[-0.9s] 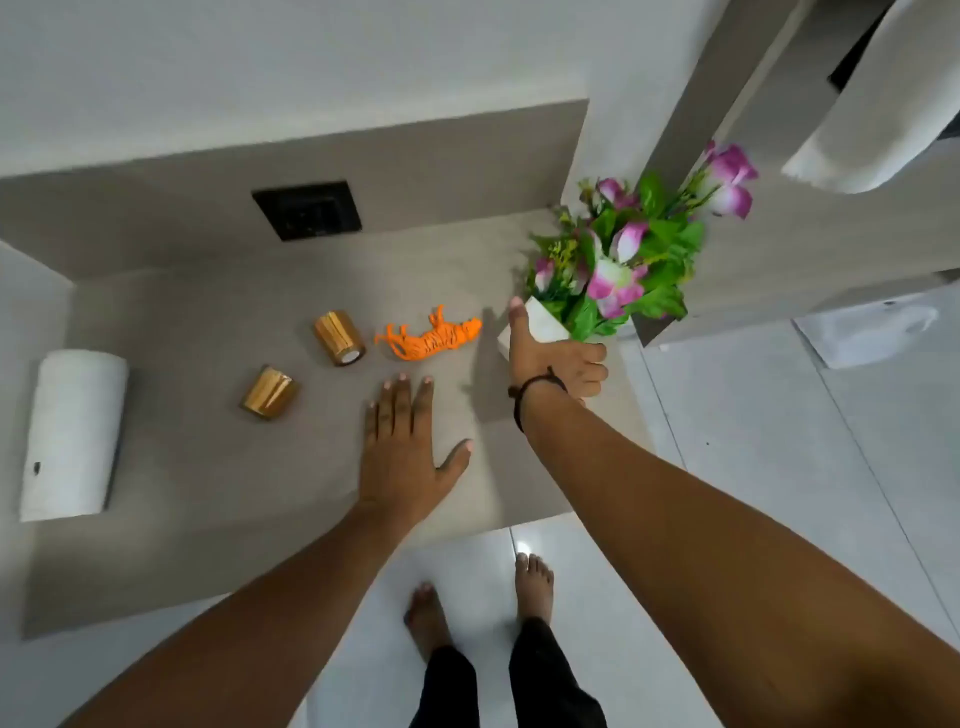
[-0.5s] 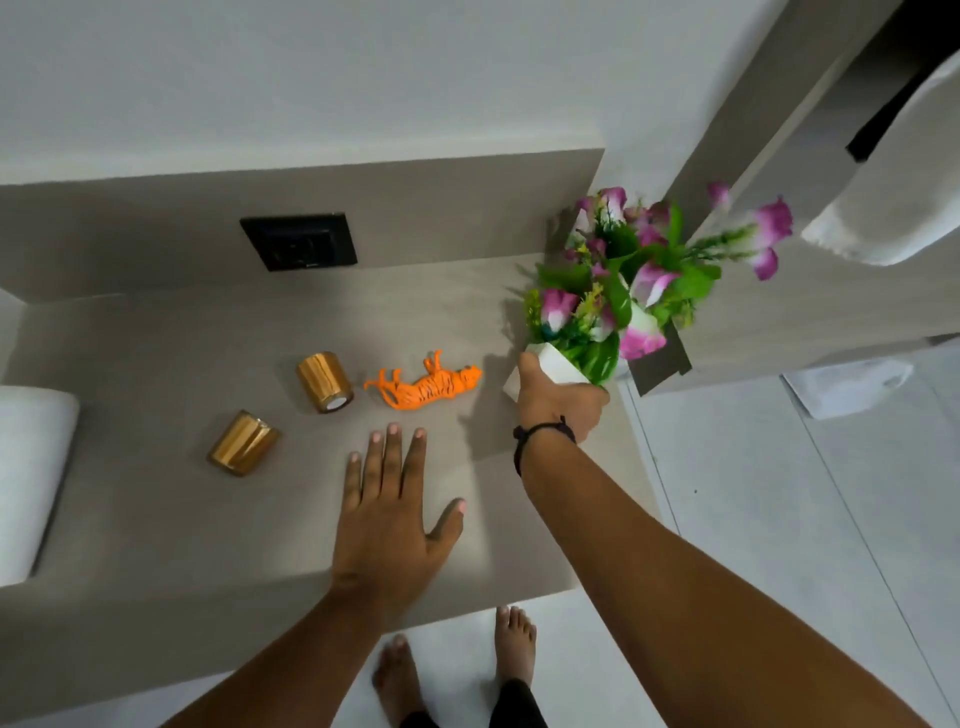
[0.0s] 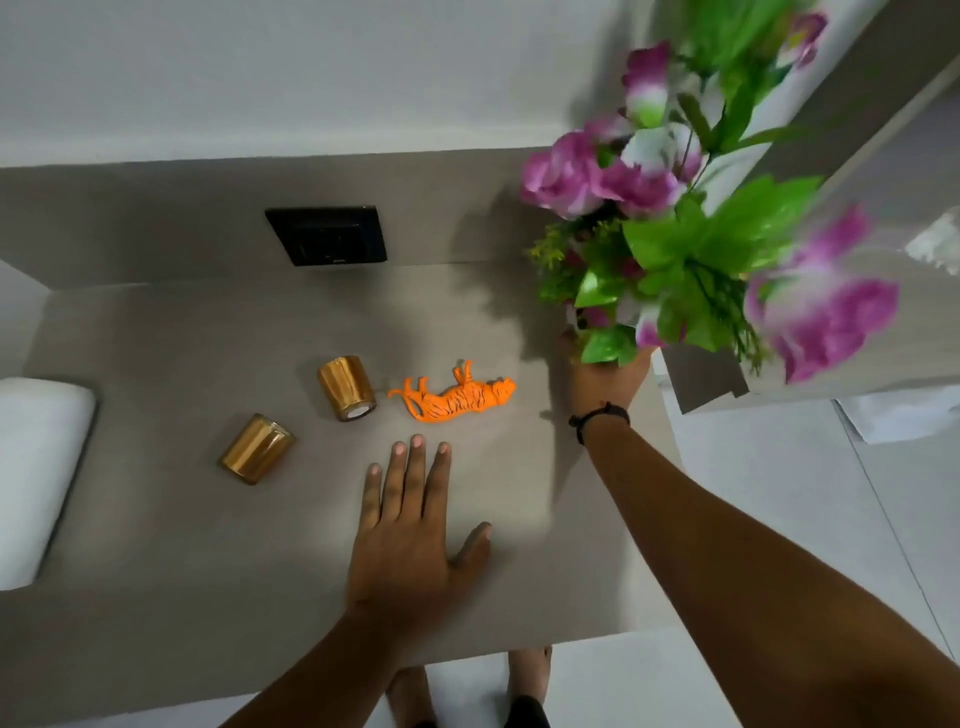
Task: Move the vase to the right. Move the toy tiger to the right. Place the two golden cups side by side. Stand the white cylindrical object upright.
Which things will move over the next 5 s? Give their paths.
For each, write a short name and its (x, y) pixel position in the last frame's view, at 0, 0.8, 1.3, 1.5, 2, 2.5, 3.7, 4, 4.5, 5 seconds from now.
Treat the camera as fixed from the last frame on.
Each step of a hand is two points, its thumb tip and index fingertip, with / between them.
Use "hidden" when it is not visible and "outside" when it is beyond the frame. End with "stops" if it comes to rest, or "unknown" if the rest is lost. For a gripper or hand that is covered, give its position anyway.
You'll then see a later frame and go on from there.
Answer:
white vase with pink flowers: (660, 263) (643, 250) stops
orange toy tiger: (456, 399) (441, 397) (470, 343) (466, 292) (467, 292) (486, 303) stops
golden candle cup: (257, 449) (257, 449) (257, 449) (257, 449) (257, 449) (265, 439) (286, 323) stops
golden candle cup: (346, 387) (346, 387) (346, 387) (346, 387) (346, 387) (342, 378) (374, 297) stops
white cylindrical air freshener: (33, 477) (33, 477) (33, 477) (33, 477) (33, 477) (33, 477) (33, 477) (22, 460) (54, 415) (17, 300)
left hand: (478, 522)/(437, 448) (465, 520)/(423, 459) (476, 524)/(424, 449) (477, 525)/(424, 448) (478, 523)/(421, 445) (299, 450)/(226, 410) (292, 400)/(222, 351) (95, 482)/outside (92, 452)/(3, 427) (5, 269)/outside
right hand: (581, 341)/(611, 321) (437, 372)/(494, 382) (448, 344)/(472, 327) (473, 303)/(465, 277) (483, 317)/(484, 266) (305, 392)/(360, 375) (348, 408)/(392, 356) (319, 500)/(344, 436) stops

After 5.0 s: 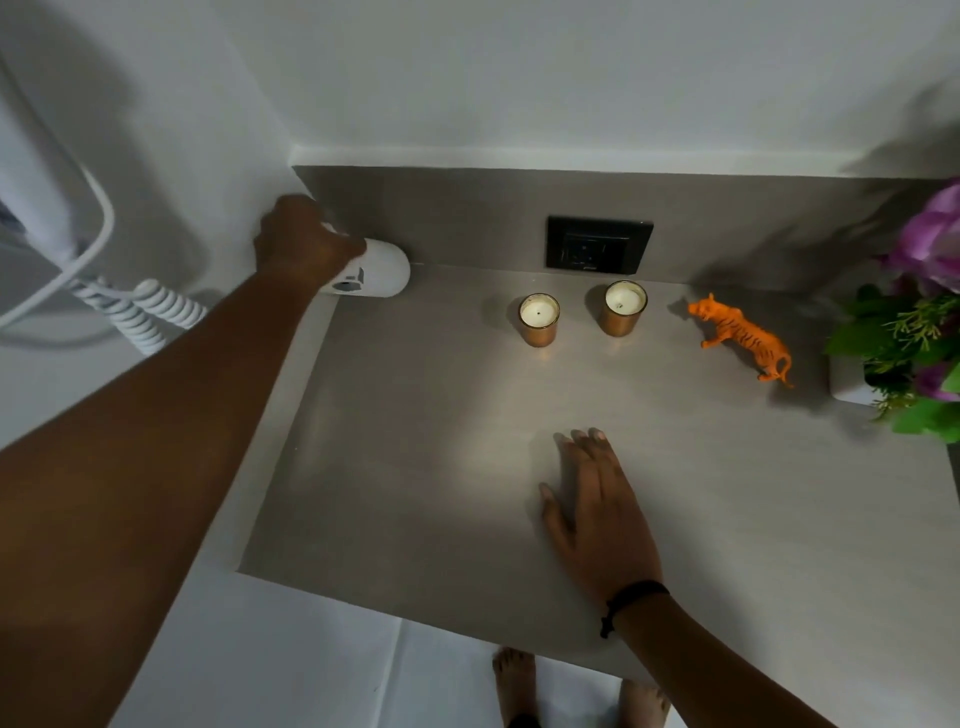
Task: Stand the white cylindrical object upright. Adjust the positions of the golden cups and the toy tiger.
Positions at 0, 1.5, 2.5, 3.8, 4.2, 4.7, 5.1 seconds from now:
orange toy tiger: (744, 335) (744, 335) (744, 335) (744, 335) (744, 335) (744, 335) (730, 318)
golden candle cup: (538, 320) (538, 320) (538, 320) (529, 279) (529, 270) stops
golden candle cup: (622, 308) (622, 308) (622, 308) (636, 287) stops
white cylindrical air freshener: (357, 267) (358, 246) (338, 232) (358, 239) stops
left hand: (366, 245)/(328, 222) (428, 290)/(340, 308) (399, 260)/(341, 274) (554, 282)/(514, 273) (560, 277)/(509, 263) (600, 432)/(569, 368) (608, 442)/(585, 375)
right hand: (549, 485)/(569, 438) (543, 492)/(570, 436) (539, 494)/(568, 440) (612, 297)/(651, 280) (605, 295)/(657, 275) (720, 383)/(790, 379) (744, 336)/(765, 329)

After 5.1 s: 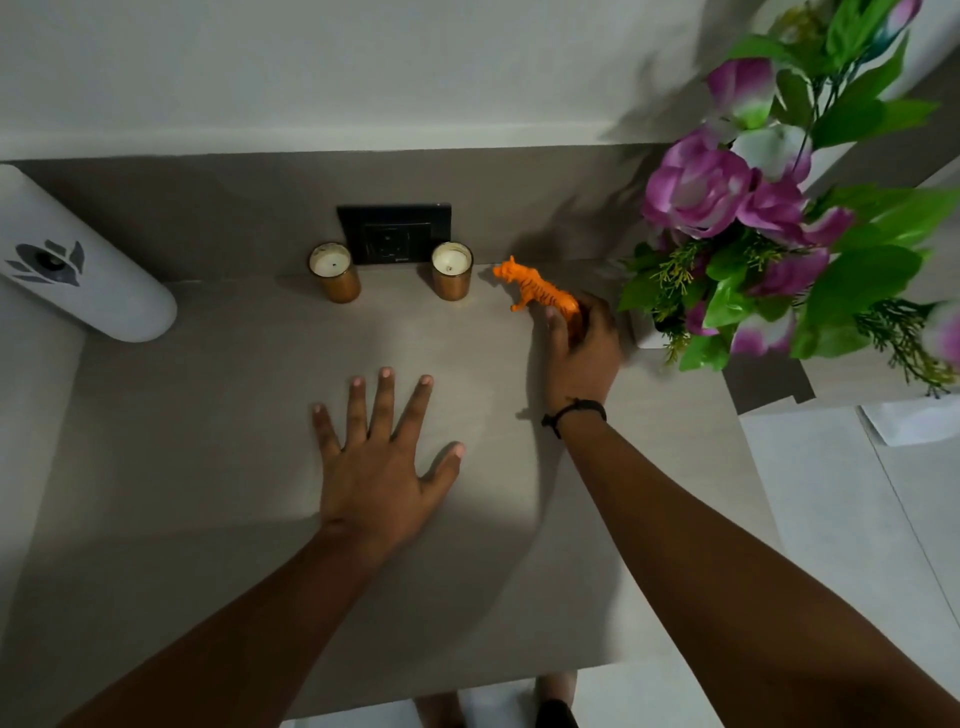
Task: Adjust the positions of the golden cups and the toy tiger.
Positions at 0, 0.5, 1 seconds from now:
right hand: (555, 307)/(573, 297) (581, 289)/(583, 260) (564, 343)/(588, 308)

